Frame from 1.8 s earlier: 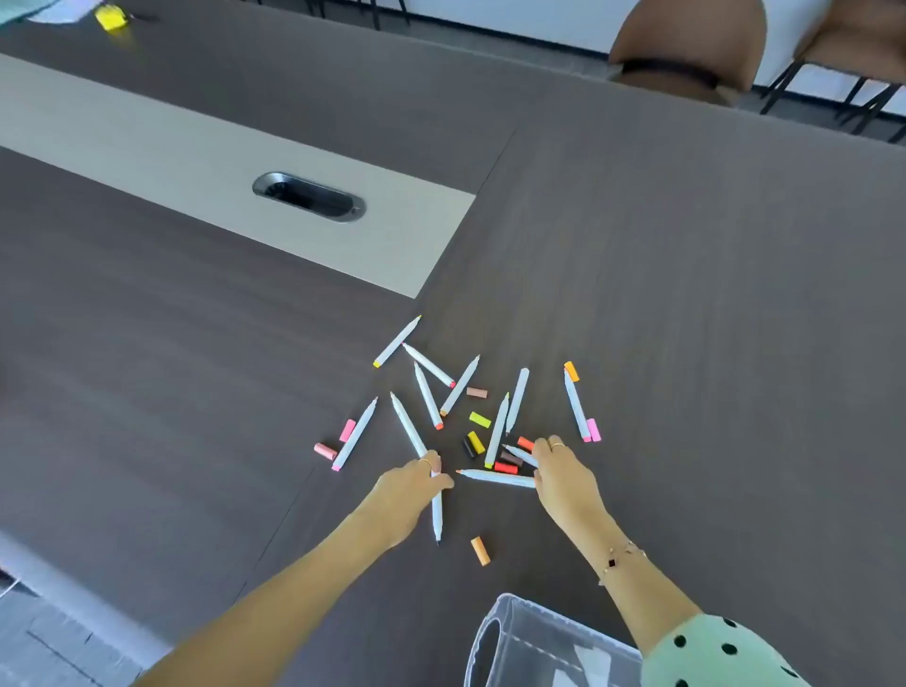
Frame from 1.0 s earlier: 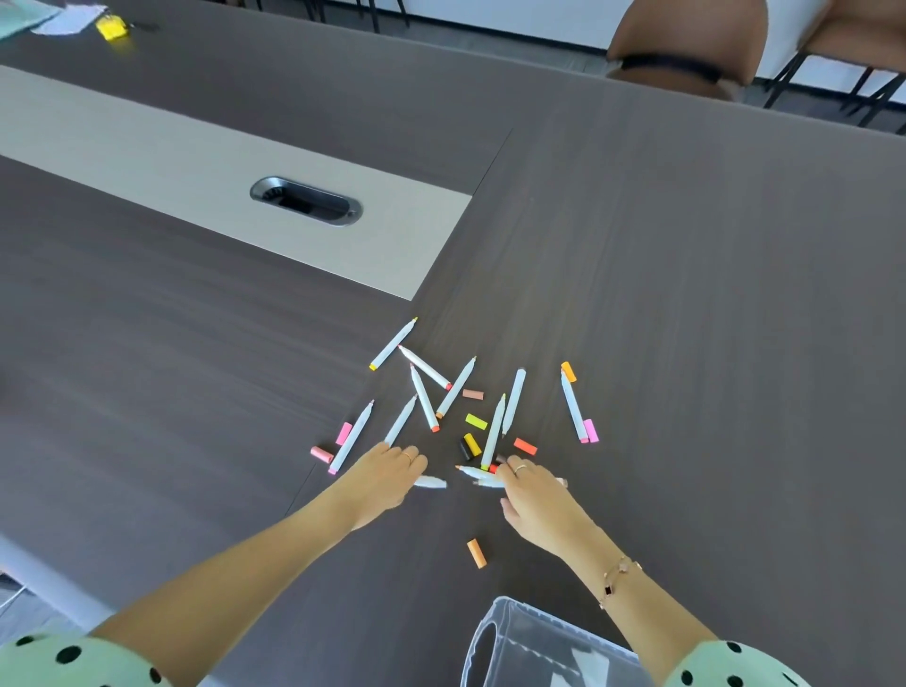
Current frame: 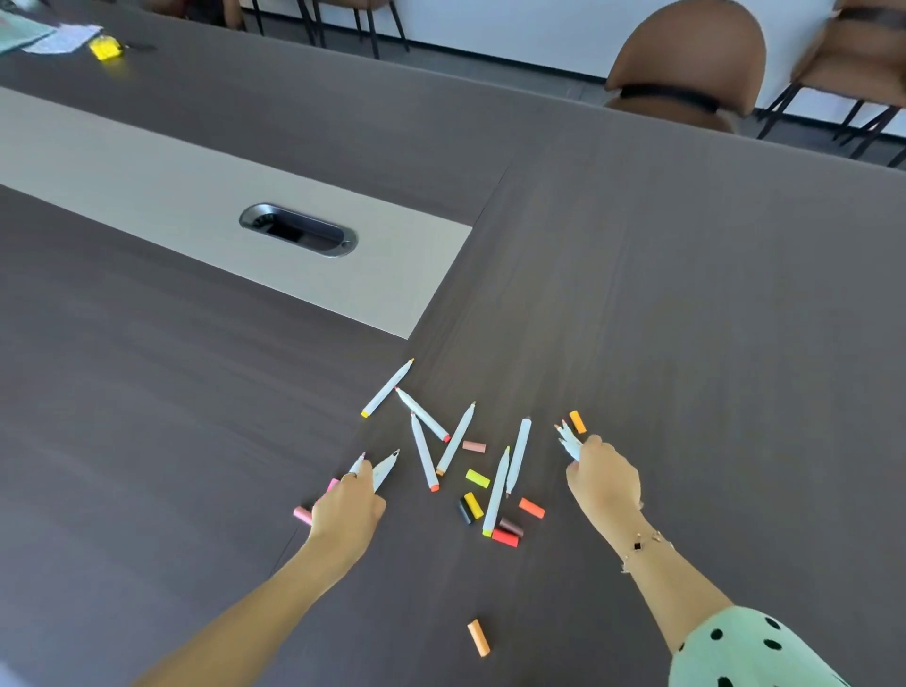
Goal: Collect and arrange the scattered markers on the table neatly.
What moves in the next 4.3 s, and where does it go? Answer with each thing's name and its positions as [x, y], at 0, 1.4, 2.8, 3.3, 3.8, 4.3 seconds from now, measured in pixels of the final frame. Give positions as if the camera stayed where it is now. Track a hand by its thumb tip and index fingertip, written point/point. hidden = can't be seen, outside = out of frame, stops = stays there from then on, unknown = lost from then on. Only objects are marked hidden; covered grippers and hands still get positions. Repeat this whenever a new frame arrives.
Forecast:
white marker with orange-red end: [425, 453] [425, 453] [425, 453] [361, 460] [362, 466] hidden
bunch of white warm-color markers: [375, 476] [364, 464] [411, 421] [361, 414] [380, 412] [457, 421]
bunch of white warm-color markers: [571, 443] [532, 468] [511, 432] [436, 404] [472, 396] [588, 478]
left hand: [369, 490]/[368, 462] [354, 476]/[343, 477] [419, 427]/[408, 443] [369, 438]/[357, 448] [384, 433]/[373, 438] [455, 445]/[446, 448]
right hand: [580, 461]/[587, 457] [573, 487]/[558, 463] [505, 445]/[512, 448] [435, 411]/[448, 408] [469, 413]/[478, 423] [579, 499]/[582, 500]

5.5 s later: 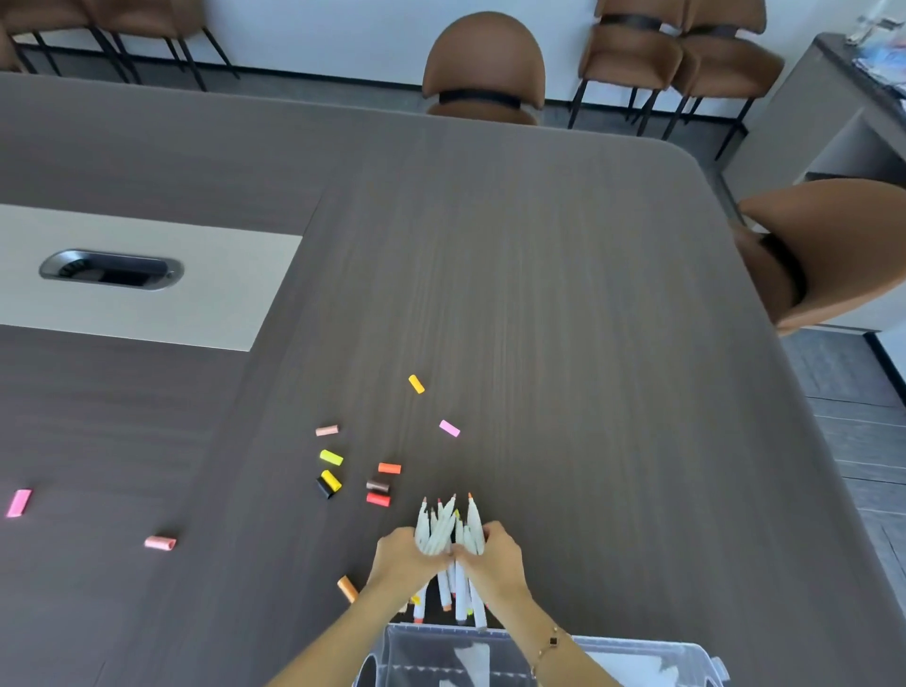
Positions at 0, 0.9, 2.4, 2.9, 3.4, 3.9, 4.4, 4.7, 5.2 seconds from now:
bunch of white warm-color markers: [429, 545] [408, 553] [417, 559] [420, 568] stops
left hand: [452, 546]/[433, 558] [404, 538]/[385, 542] [422, 611]/[439, 566] [415, 617]/[425, 577] [368, 547]/[382, 505] [323, 643]/[337, 622] [247, 558]/[265, 546] [164, 547]/[161, 557] [161, 554]/[150, 530]
right hand: [458, 548]/[470, 539] [496, 566]/[513, 581] [467, 575]/[465, 545] [479, 610]/[463, 562] [486, 536]/[477, 508] [458, 443]/[443, 406] [434, 458]/[427, 424] [396, 461]/[397, 445] [384, 460]/[381, 435]

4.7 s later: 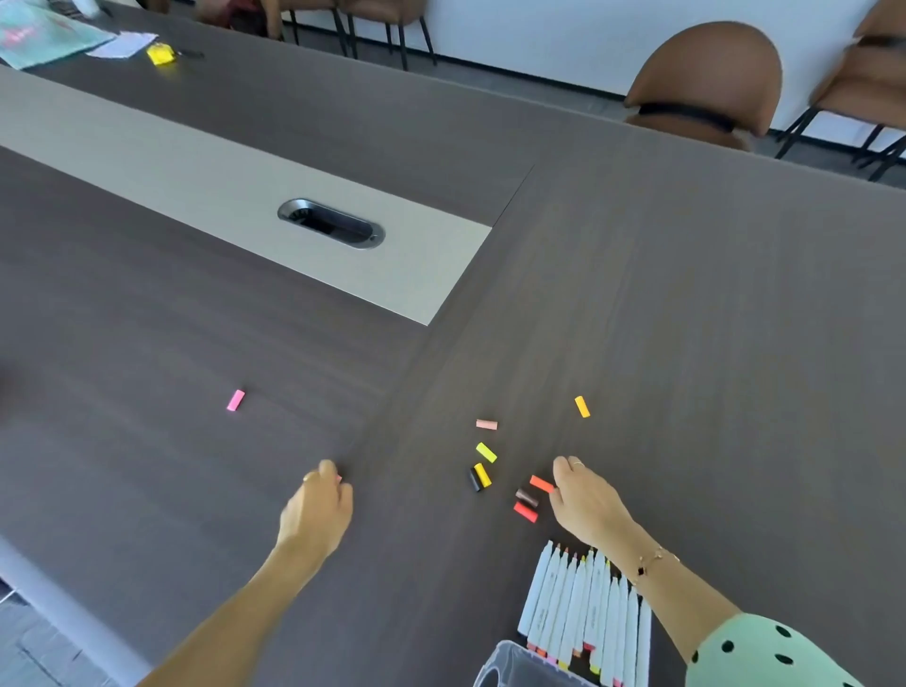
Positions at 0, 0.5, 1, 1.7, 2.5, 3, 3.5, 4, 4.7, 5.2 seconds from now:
amber cap: [582, 407] [582, 407] [582, 407] [582, 407] [582, 407] [582, 407] [579, 402] hidden hidden [622, 516]
tan cap: [487, 424] [487, 424] [487, 424] [487, 424] [487, 424] [487, 424] [487, 424] [487, 424] [542, 470] hidden
lime yellow cap: [486, 452] [486, 452] [486, 452] [486, 452] [486, 452] [486, 452] [486, 452] [488, 441] [612, 495] hidden
yellow cap: [483, 475] [483, 475] [483, 475] [483, 475] [483, 475] [485, 467] [474, 447] [479, 403] [550, 459] [611, 524]
left hand: [338, 482]/[333, 489] [328, 485]/[323, 460] [264, 438]/[263, 439] [267, 412]/[266, 410] [377, 438]/[388, 450] [493, 465]/[471, 446] [450, 487]/[460, 464] [481, 416]/[481, 421] [538, 457]/[543, 447] [604, 519]/[611, 488]
right hand: [552, 480]/[553, 463] [536, 473]/[536, 447] [511, 459]/[527, 461] [535, 472]/[531, 465] [519, 482]/[526, 458] [585, 541]/[567, 507] [567, 434]/[592, 418] [485, 476]/[503, 449] [616, 490]/[617, 479] [611, 523]/[614, 479]

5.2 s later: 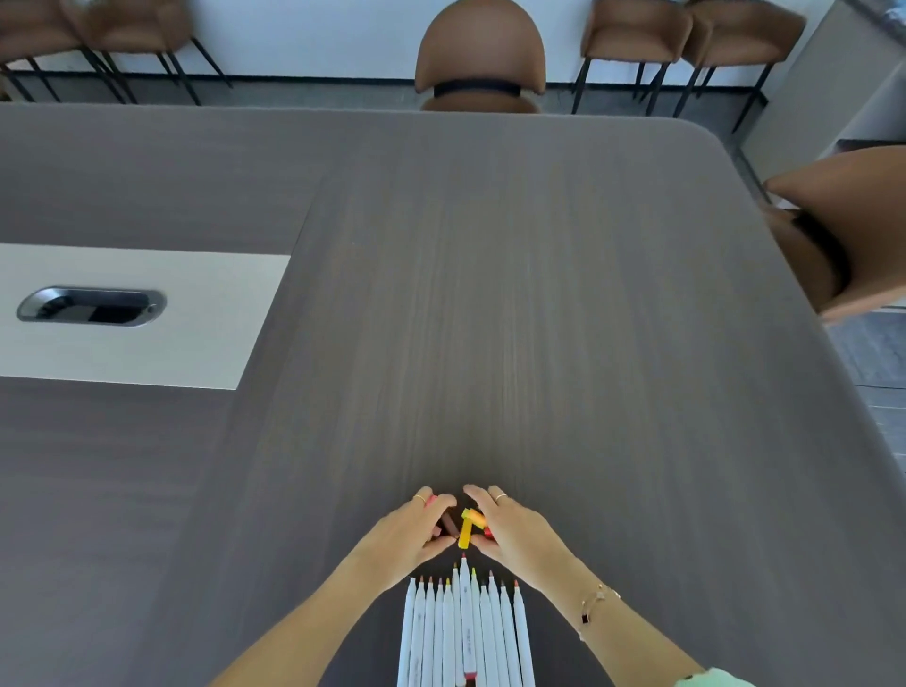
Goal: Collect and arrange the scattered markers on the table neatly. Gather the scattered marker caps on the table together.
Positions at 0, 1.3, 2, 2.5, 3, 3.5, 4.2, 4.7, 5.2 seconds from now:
amber cap: [476, 518] [464, 537] [464, 537] hidden hidden hidden hidden hidden hidden
yellow cap: [464, 534] [455, 554] [455, 554] hidden hidden hidden hidden hidden hidden
left hand: [457, 532]/[460, 494] [432, 556]/[439, 529] outside outside outside outside outside outside outside
right hand: [466, 531]/[462, 483] [523, 564]/[512, 517] outside outside outside outside outside outside outside

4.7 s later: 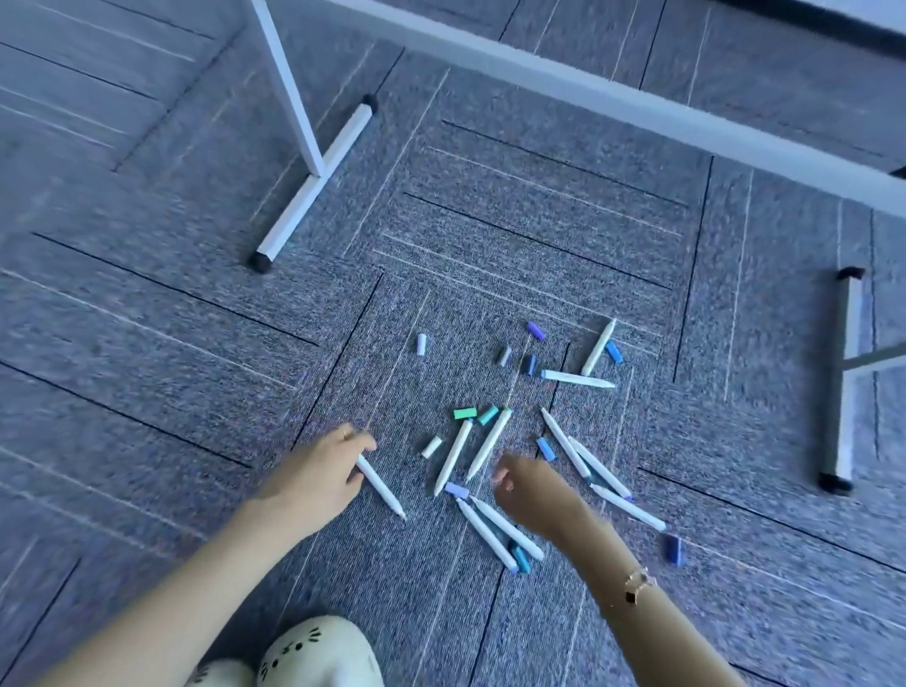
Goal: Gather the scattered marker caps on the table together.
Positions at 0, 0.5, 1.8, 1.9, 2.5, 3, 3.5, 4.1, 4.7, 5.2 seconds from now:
bunch of white cool-color markers: [379, 486] [387, 498] [458, 449] [452, 437] [451, 477] [469, 496] [456, 433] [489, 415] [509, 413] [506, 437]
bunch of white cool-color markers: [507, 528] [486, 507] [569, 498] [569, 497] [602, 545] [588, 539] [608, 481] [603, 442] [589, 463] [588, 425]
white marker with blue end: [487, 534] [487, 534] [487, 534] [487, 534] [487, 534] [470, 550] [452, 487] hidden hidden hidden
left hand: [366, 466]/[377, 442] [375, 473]/[389, 459] [454, 464]/[443, 451] [453, 459]/[442, 449] [461, 480]/[465, 503] [478, 507]/[465, 522] [466, 425]/[458, 453] [499, 413]/[481, 408] [508, 415]/[502, 391] [498, 427]/[508, 437]
right hand: [504, 482]/[493, 474] [497, 506]/[496, 498] [568, 504]/[576, 485] [577, 501]/[579, 479] [590, 547]/[598, 519] [588, 540]/[589, 536] [612, 504]/[614, 478] [596, 459]/[610, 440] [588, 475]/[587, 457] [582, 435]/[589, 434]

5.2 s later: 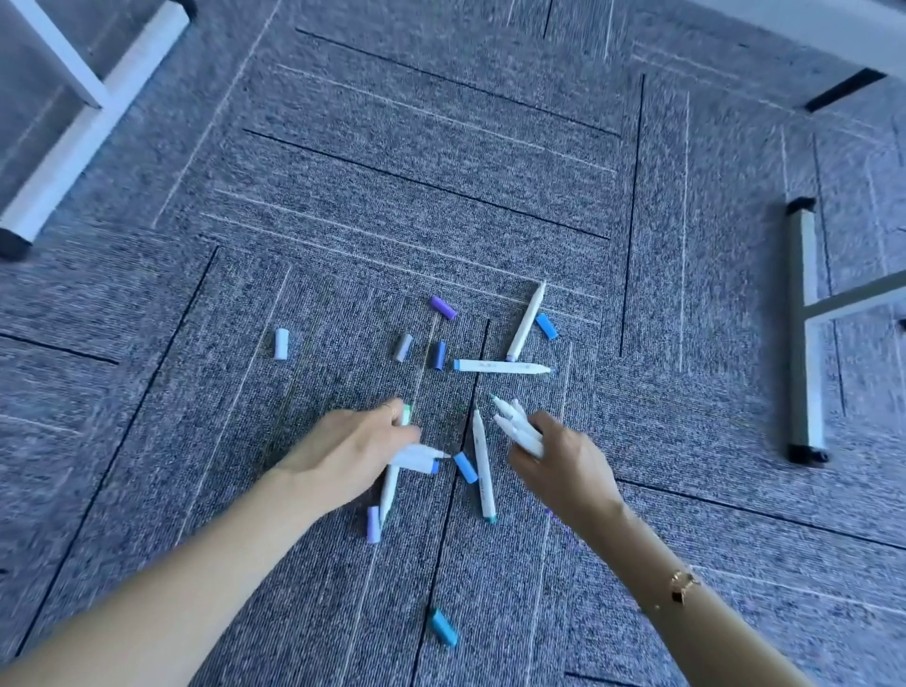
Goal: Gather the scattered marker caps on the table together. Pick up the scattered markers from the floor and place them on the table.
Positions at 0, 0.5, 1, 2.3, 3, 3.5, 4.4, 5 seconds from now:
bunch of white cool-color markers: [415, 458] [414, 474] [365, 422] [232, 466] hidden hidden hidden hidden
bunch of white cool-color markers: [520, 429] [472, 434] [552, 388] [490, 391] hidden hidden hidden hidden
white marker with teal end: [484, 465] [476, 496] [506, 422] hidden hidden hidden hidden hidden
left hand: [402, 446]/[417, 458] [379, 451]/[398, 429] [361, 432]/[347, 417] [244, 475]/[245, 429] unknown
right hand: [514, 443]/[522, 439] [460, 451]/[473, 451] [532, 376]/[519, 390] [465, 415]/[488, 411] unknown

